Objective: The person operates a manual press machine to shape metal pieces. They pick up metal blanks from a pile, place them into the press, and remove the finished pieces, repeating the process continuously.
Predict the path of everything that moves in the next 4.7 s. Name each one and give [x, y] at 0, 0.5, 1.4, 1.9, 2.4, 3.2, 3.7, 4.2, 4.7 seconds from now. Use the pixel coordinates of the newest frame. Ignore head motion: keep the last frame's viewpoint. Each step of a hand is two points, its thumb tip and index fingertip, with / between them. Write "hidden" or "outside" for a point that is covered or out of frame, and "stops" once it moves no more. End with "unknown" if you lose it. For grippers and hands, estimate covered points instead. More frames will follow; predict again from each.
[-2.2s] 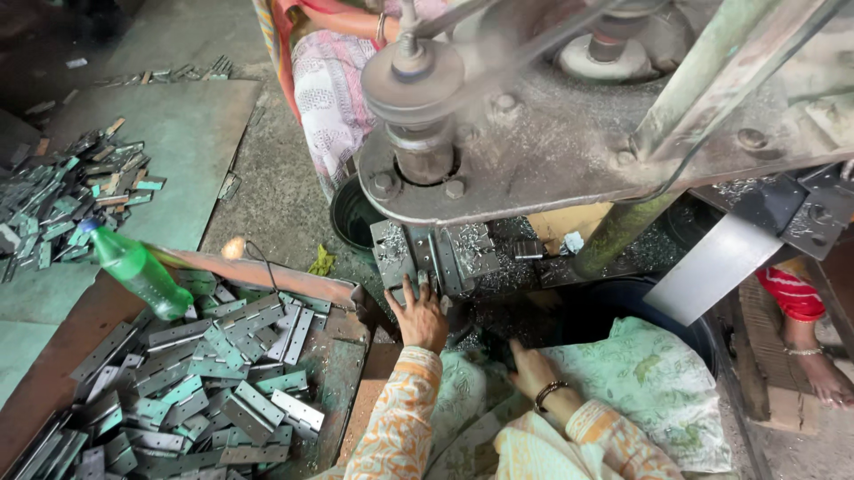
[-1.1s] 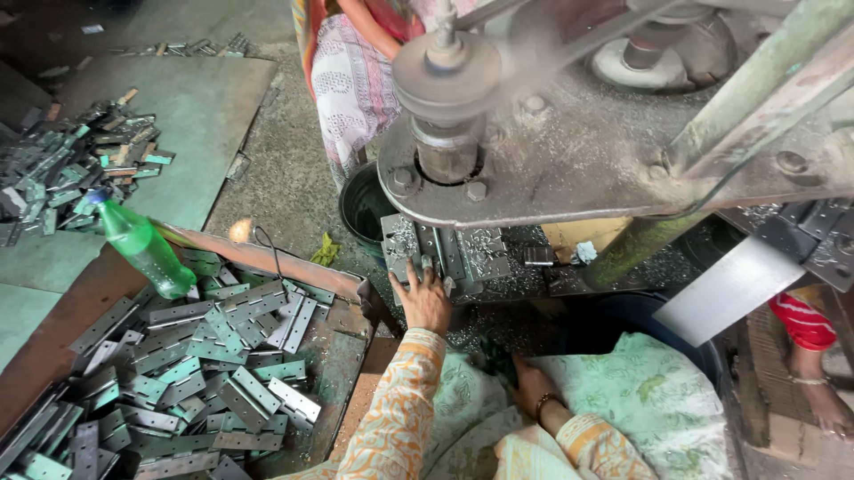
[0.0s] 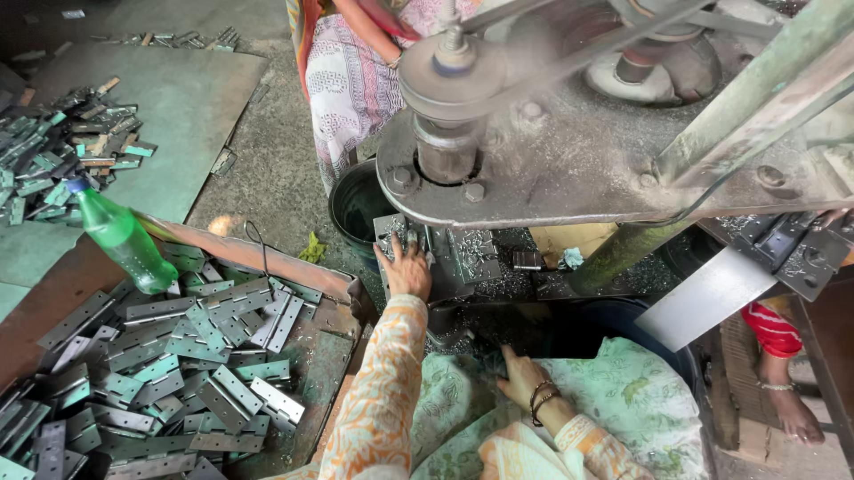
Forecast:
steel butt hinge: [275, 403] [275, 403] [233, 396] [218, 403] [393, 291] [434, 264] [431, 260] [429, 255] [428, 247]
left hand: [421, 263]/[420, 250] [436, 262]/[431, 241] [292, 388]/[260, 389] [250, 396]/[221, 410] [408, 301]/[378, 279] [431, 305]/[433, 291] [439, 304]/[433, 293] [432, 280]/[426, 271] [433, 273]/[428, 264]
right hand: [501, 384]/[507, 354] [502, 380]/[507, 343] [513, 376]/[518, 341] [505, 380]/[509, 347] [505, 377]/[507, 349] [505, 377]/[508, 340] [497, 389]/[503, 352] stops

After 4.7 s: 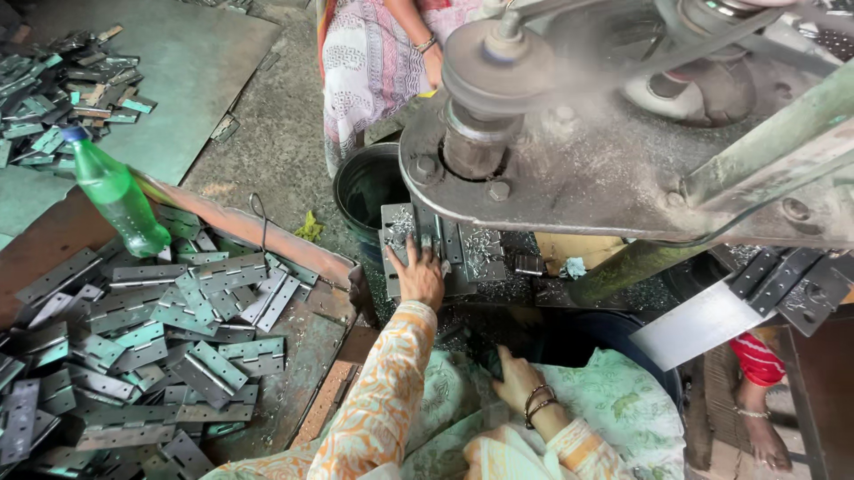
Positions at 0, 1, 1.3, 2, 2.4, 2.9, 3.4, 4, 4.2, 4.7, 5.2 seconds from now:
steel butt hinge: [440, 240] [438, 233] [439, 228] [455, 280] [479, 283] [454, 273] [447, 258] [442, 257] [444, 259] [441, 250] [440, 243]
left hand: [438, 266]/[433, 256] [434, 247]/[431, 232] [431, 241]/[430, 233] [440, 318]/[443, 295] [431, 303]/[437, 281] [457, 311]/[443, 280] [440, 306]/[436, 285] [443, 300]/[433, 286] [447, 299]/[437, 287] [440, 284]/[433, 276] [441, 284]/[437, 271]
right hand: [496, 386]/[502, 352] [492, 388]/[499, 347] [492, 386]/[499, 347] [499, 376]/[508, 344] [502, 299]/[507, 287] [474, 312]/[467, 296] [498, 383]/[507, 345] [499, 379]/[506, 352] [489, 381]/[497, 345] [503, 385]/[508, 355] [494, 385]/[503, 350]

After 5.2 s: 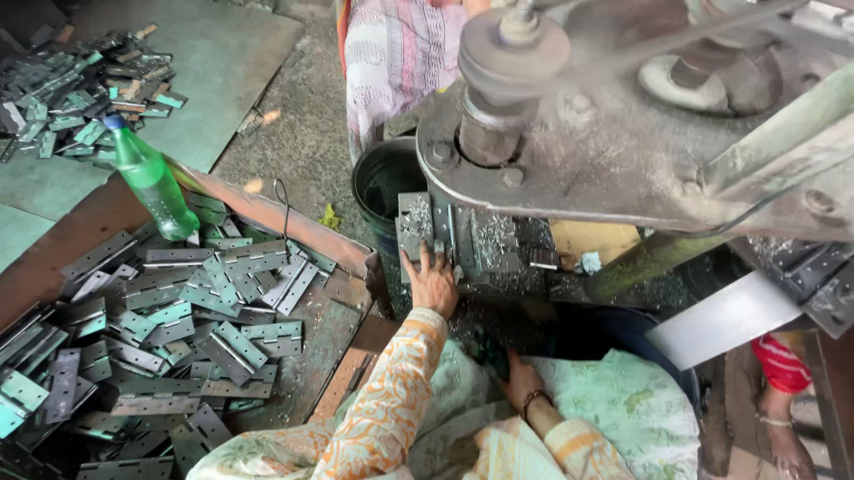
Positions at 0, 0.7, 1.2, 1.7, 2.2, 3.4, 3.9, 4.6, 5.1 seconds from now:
steel butt hinge: [451, 233] [453, 226] [446, 222] [444, 217] [445, 213] [445, 213] [445, 213] [445, 213] hidden
steel butt hinge: [233, 352] [233, 352] [233, 352] [233, 352] [233, 352] [223, 346] [446, 274] [450, 259] [458, 261]
left hand: [450, 274]/[447, 261] [447, 262]/[444, 245] [442, 243]/[440, 234] [442, 239]/[438, 232] [389, 257]/[378, 232] [241, 320]/[199, 338] [429, 278]/[406, 250] [453, 295]/[449, 271] [453, 312]/[462, 295]

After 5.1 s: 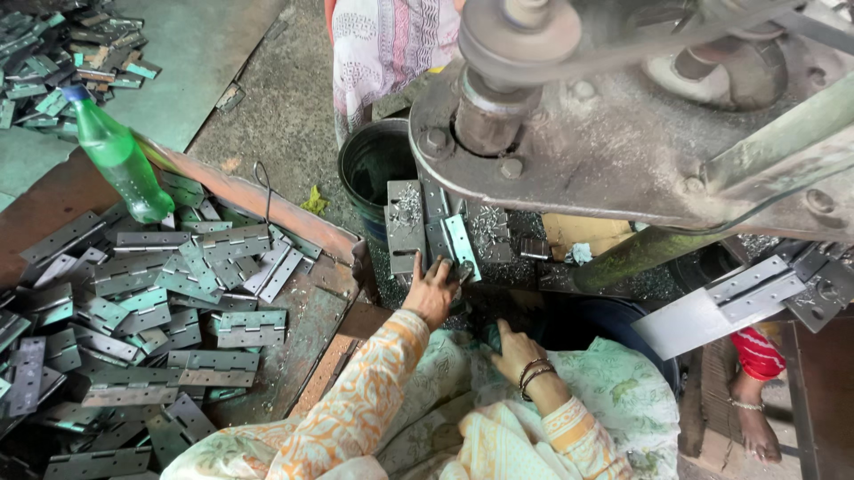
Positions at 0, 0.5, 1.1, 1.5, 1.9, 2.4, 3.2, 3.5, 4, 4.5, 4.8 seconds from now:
steel butt hinge: [450, 248] [453, 255] [457, 246] [453, 234] [454, 237] [449, 239] [438, 227] [441, 221] [444, 220] [440, 215] [440, 209]
cloth-wrapped metal lever handle: [487, 332] hidden hidden hidden [486, 341] [481, 340] [479, 338] [478, 341] stops
left hand: [443, 300]/[452, 282] [434, 311]/[450, 286] [437, 298]/[443, 272] [433, 289]/[439, 267] [435, 287]/[436, 268] [438, 283]/[433, 273] [433, 271]/[430, 258] [434, 265]/[432, 254] [436, 244]/[435, 240] [431, 239]/[429, 232] [432, 224]/[430, 216]
right hand: [495, 356]/[503, 318] [474, 328]/[479, 281] [468, 317]/[476, 268] [474, 328]/[489, 276] [491, 365]/[504, 332] [491, 361]/[500, 340] [486, 361]/[496, 329] [477, 363]/[486, 333] [486, 370]/[498, 339] [485, 364]/[496, 335] [484, 363]/[493, 333]

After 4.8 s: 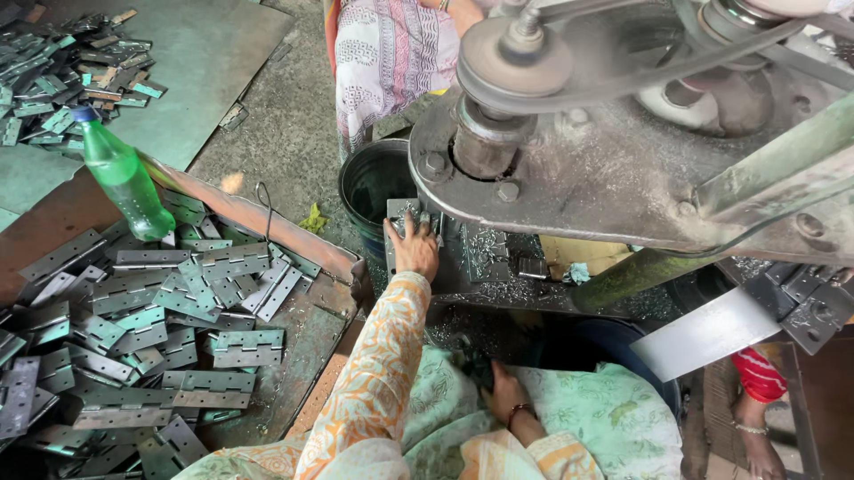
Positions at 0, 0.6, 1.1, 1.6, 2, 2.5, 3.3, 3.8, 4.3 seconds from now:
steel butt hinge: [440, 231] [445, 251] [453, 276] [474, 295] [459, 292] [449, 268] [449, 266] [444, 250] [444, 246]
left hand: [432, 243]/[430, 236] [440, 267]/[435, 245] [436, 313]/[440, 291] [428, 295]/[431, 281] [411, 301]/[411, 270] [434, 322]/[432, 290] [422, 307]/[438, 278] [435, 282]/[429, 269] [434, 283]/[434, 263]
right hand: [481, 385]/[491, 355] [486, 385]/[498, 357] [492, 387]/[501, 357] [487, 315]/[489, 304] [473, 320]/[464, 310] [458, 311]/[442, 288] [484, 390]/[495, 357] [489, 385]/[497, 351] [490, 381]/[497, 347]

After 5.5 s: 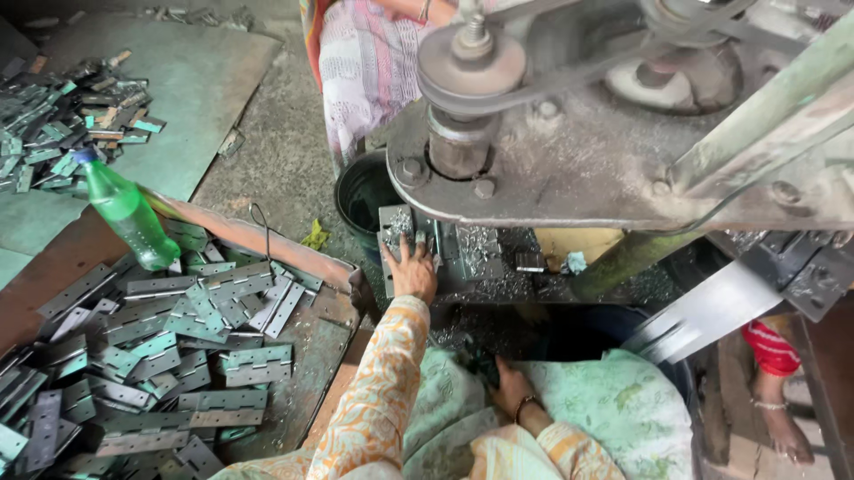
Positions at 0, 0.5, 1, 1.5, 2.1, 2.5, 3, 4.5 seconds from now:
steel butt hinge: [438, 241] [430, 235] [432, 224] [432, 224] [432, 224] [432, 224] [432, 224] hidden
steel butt hinge: [258, 365] [258, 365] [258, 365] [242, 354] [249, 326] [394, 279] [445, 274] [435, 251]
cloth-wrapped metal lever handle: [482, 364] [482, 370] [497, 358] [500, 358] [496, 353] [491, 359] [486, 353] [479, 364]
left hand: [428, 265]/[426, 258] [421, 251]/[420, 243] [382, 274]/[376, 249] [266, 349]/[243, 349] [270, 322]/[266, 324] [387, 306]/[392, 288] [452, 319]/[451, 293] [443, 291]/[438, 277]
right hand: [483, 386]/[493, 351] [487, 390]/[496, 353] [500, 379]/[506, 344] [507, 379]/[513, 342] [507, 378]/[512, 342] [501, 383]/[506, 348] [496, 379]/[501, 342] [491, 386]/[499, 353]

